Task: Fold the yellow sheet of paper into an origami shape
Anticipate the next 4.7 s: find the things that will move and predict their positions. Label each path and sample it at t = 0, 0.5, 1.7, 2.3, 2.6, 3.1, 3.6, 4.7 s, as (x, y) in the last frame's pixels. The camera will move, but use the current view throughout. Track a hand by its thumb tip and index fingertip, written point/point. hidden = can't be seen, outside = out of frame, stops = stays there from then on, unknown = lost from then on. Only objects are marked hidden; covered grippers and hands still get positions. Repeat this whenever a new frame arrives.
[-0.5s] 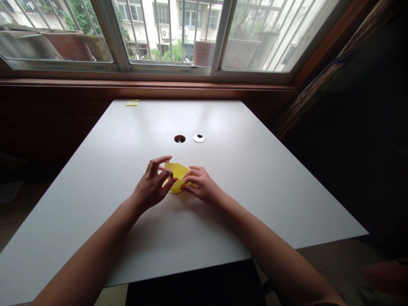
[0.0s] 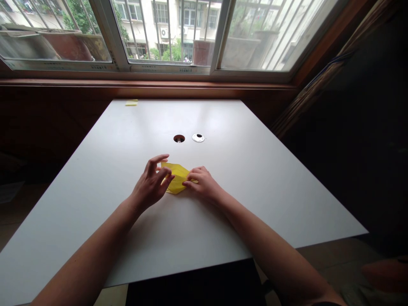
left hand: (172, 177)/(171, 177) (173, 177)/(169, 158) (169, 184)/(170, 183) (172, 188)/(175, 179) (173, 185)/(176, 171) (170, 181)/(172, 180) (171, 182)/(171, 179) (169, 184)/(170, 177)

